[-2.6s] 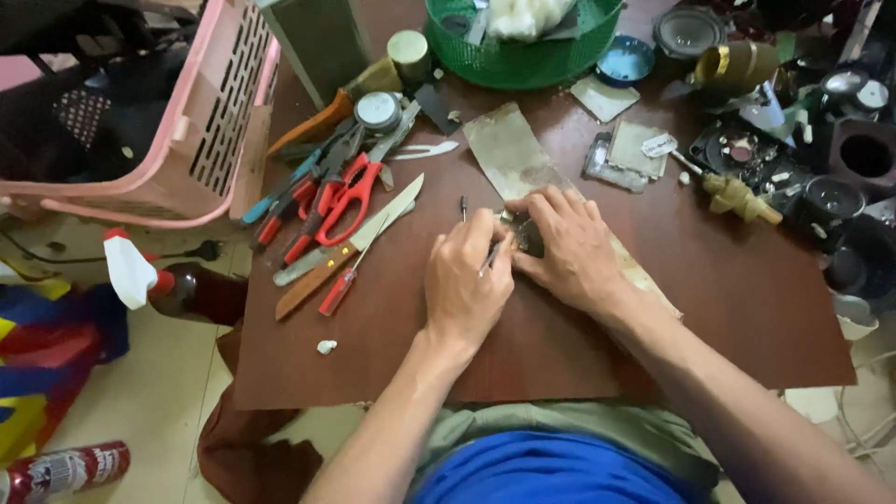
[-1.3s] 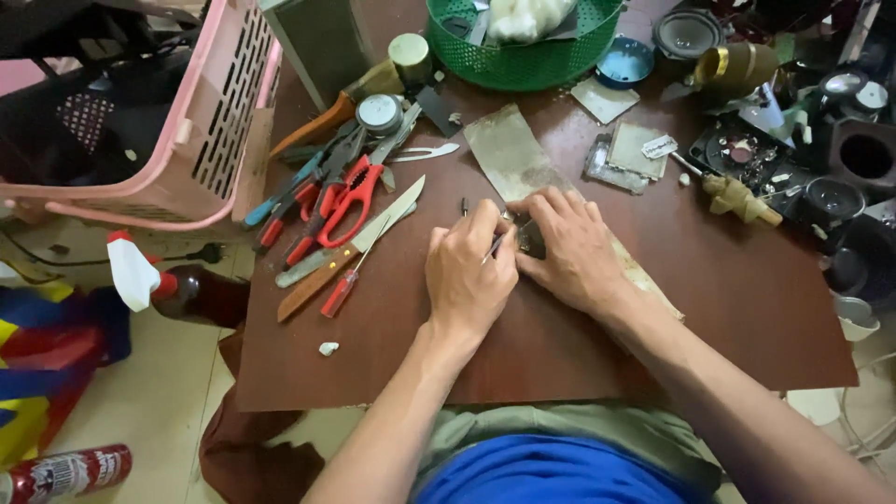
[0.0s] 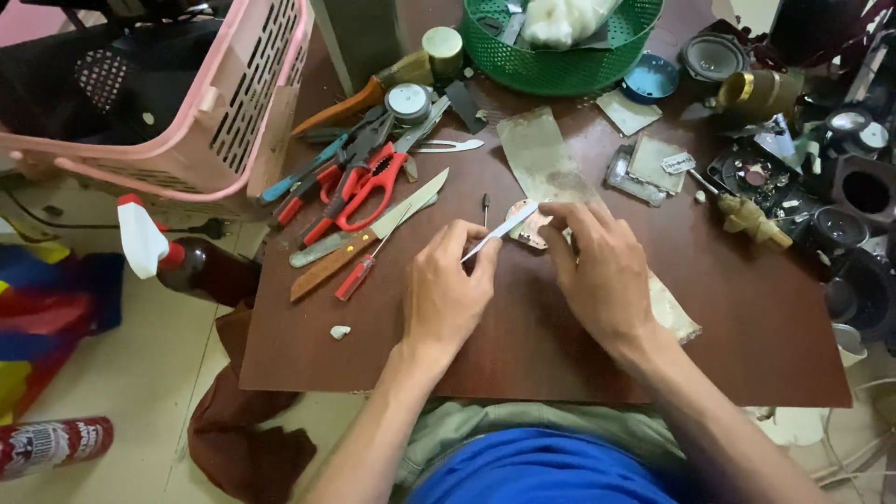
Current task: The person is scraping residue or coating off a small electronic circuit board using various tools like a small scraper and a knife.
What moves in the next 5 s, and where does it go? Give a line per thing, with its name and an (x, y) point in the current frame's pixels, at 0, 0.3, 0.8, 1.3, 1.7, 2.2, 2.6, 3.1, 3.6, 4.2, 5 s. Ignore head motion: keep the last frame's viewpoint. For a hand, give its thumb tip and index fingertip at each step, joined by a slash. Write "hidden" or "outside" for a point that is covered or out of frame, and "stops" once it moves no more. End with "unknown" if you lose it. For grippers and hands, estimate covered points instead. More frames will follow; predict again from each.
metal tweezers: (501, 230) (505, 228) (491, 238) (486, 218) (498, 257) stops
plastic bag of cotton wool: (566, 18) (566, 18) (566, 18) (566, 18) (566, 18) (566, 18) outside outside outside outside outside
left hand: (494, 241)/(482, 239) (489, 251)/(482, 240) (487, 254)/(485, 245) (474, 225)/(464, 217) (482, 207)/(474, 202) (530, 131)/(529, 135) (574, 16)/(568, 27) outside/(570, 45) (596, 4)/(570, 38) (593, 3)/(576, 54) outside/(536, 19)
right hand: (538, 228)/(542, 208) (524, 239)/(528, 233) (515, 239)/(500, 238) (496, 236)/(497, 227) (513, 180)/(516, 179) (612, 43)/(604, 86) (587, 46)/(604, 64) (599, 23)/(593, 55) (601, 39)/(596, 64) (592, 39)/(582, 83) (560, 100)/(567, 125)

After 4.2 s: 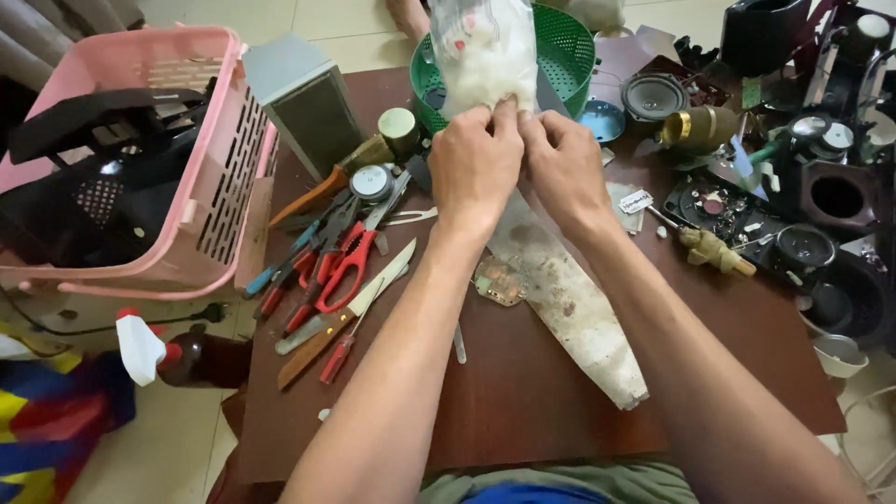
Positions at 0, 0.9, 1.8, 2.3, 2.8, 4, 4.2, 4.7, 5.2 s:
metal tweezers: (458, 337) (458, 337) (463, 304) (437, 316) (482, 333) stops
plastic bag of cotton wool: (484, 56) (471, 57) (427, 149) stops
small cotton wad: hidden (485, 160) (520, 259) (524, 275) (521, 285) (516, 298) stops
left hand: (509, 95)/(509, 130) (471, 70)/(472, 98) (488, 306)/(466, 309) (442, 316)/(441, 315) (488, 327)/(497, 314) (486, 323)/(498, 311) (489, 323)/(497, 311) (493, 325)/(498, 320) (500, 326)/(503, 317)
right hand: (524, 113)/(523, 149) (495, 181)/(505, 202) (526, 258)/(519, 257) (533, 278)/(522, 265) (529, 285)/(518, 278) (520, 305)/(518, 287) (518, 296)/(514, 288) (522, 308)/(516, 301) (518, 285)/(517, 300)

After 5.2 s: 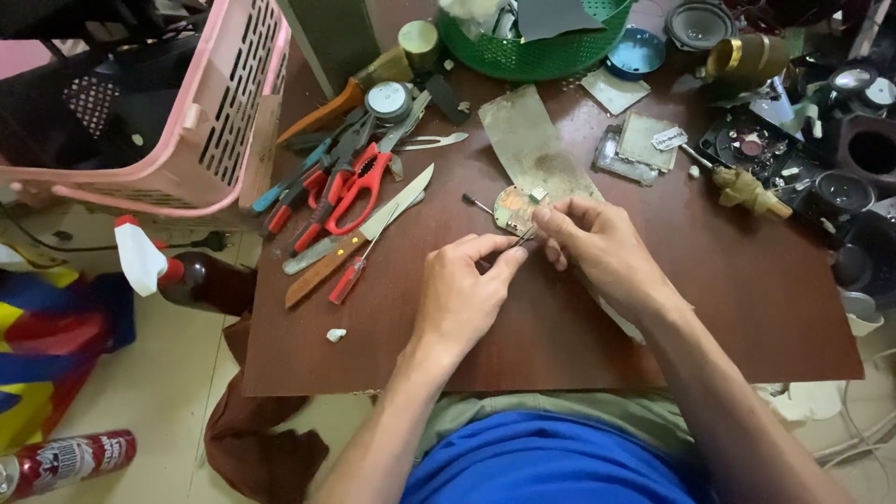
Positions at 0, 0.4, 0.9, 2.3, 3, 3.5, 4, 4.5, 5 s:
metal tweezers: (514, 245) (430, 205) (285, 221) (287, 215) (289, 214) stops
small cotton wad: (535, 225) (427, 174) (237, 197) (241, 202) (244, 200) (246, 197) stops
spray bottle with white nozzle: (189, 274) (189, 274) (189, 274) (199, 302) (200, 298) (205, 293) (201, 284) (201, 281) (207, 279)
left hand: (520, 250)/(523, 242) (437, 210)/(444, 210) (171, 282)/(161, 283) (235, 286)/(226, 256) (237, 283)/(219, 235) (245, 267)/(225, 219) (243, 263)/(221, 241) (247, 255)/(220, 220) (248, 253)/(223, 220)
right hand: (540, 211)/(537, 229) (448, 248)/(442, 246) (311, 229)/(312, 238) (305, 220)/(314, 223) (309, 219)/(315, 221) stops

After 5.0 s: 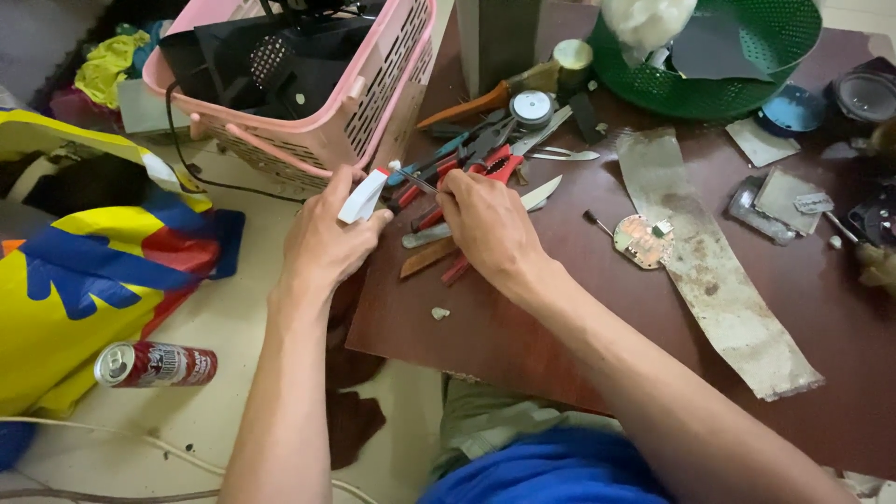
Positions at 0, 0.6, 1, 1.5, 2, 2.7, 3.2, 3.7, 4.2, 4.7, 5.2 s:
metal tweezers: (426, 188) (425, 189) (426, 189) (425, 188) (511, 202) (619, 253) (650, 291) (631, 263) (615, 238) (614, 228) (609, 226)
small cotton wad: (395, 165) (395, 166) (392, 167) (392, 163) (507, 156) (649, 204) (659, 242) (675, 242) (671, 246) (679, 250) (668, 242)
left hand: (388, 220)/(371, 186) (391, 219)/(372, 187) (390, 219)/(370, 192) (392, 226)/(363, 189) (356, 268)/(334, 217) (574, 252)/(608, 236) (645, 277)/(650, 287) (652, 259)/(656, 262) (634, 243)/(638, 237) (631, 233)/(618, 224) (632, 234)/(620, 222)
right hand: (444, 197)/(448, 202) (444, 200)/(449, 201) (442, 201)/(447, 204) (441, 201)/(443, 204) (516, 224)/(512, 236) (618, 261)/(605, 273) (652, 288)/(650, 308) (645, 266)/(675, 222) (640, 268)/(668, 224) (661, 258)/(669, 242) (661, 251)/(670, 242)

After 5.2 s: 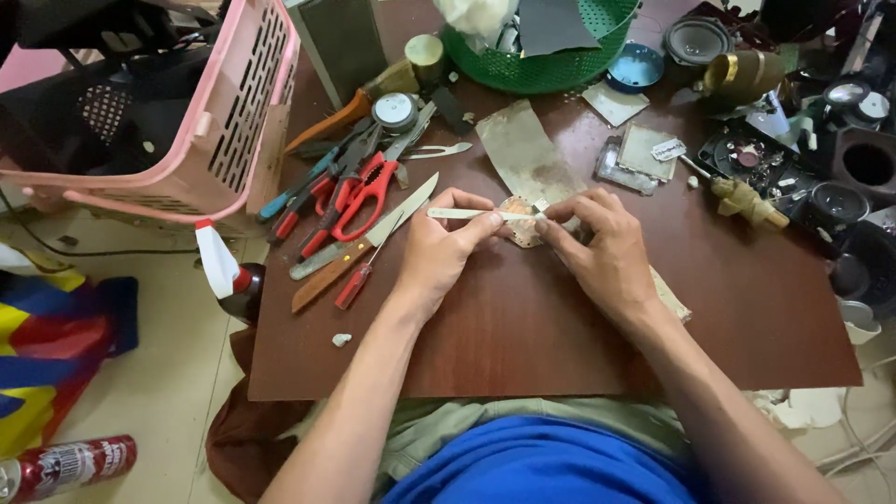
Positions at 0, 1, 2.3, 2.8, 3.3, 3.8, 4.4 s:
metal tweezers: (482, 214) (493, 238) (508, 252) (494, 258) (479, 263) (486, 247) (504, 256)
small cotton wad: (540, 217) (533, 227) (532, 217) (519, 223) (506, 228) (508, 228) hidden
left hand: (501, 218)/(492, 207) (520, 234)/(521, 229) (523, 246)/(525, 239) (507, 244)/(510, 242) (493, 250)/(494, 247) (497, 234)/(498, 231) (520, 243)/(526, 242)
right hand: (540, 226)/(547, 216) (528, 241)/(545, 200) (528, 244)/(547, 205) (524, 246)/(549, 204) (520, 247)/(547, 203) (523, 250)/(545, 205) (528, 246)/(544, 203)

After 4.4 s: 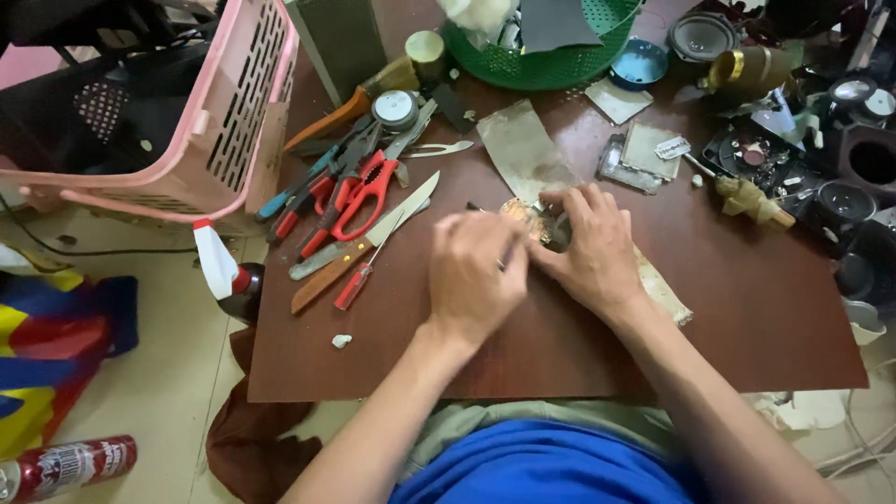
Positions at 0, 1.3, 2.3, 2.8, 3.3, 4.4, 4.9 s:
metal tweezers: (505, 256) (500, 263) (471, 251) (500, 261) (507, 258) (505, 263) (498, 260)
left hand: (521, 242)/(527, 242) (513, 247)/(518, 245) (485, 240)/(486, 238) (515, 245)/(521, 244) (530, 254)/(535, 252) (520, 250)/(526, 252) (518, 245)/(522, 245)

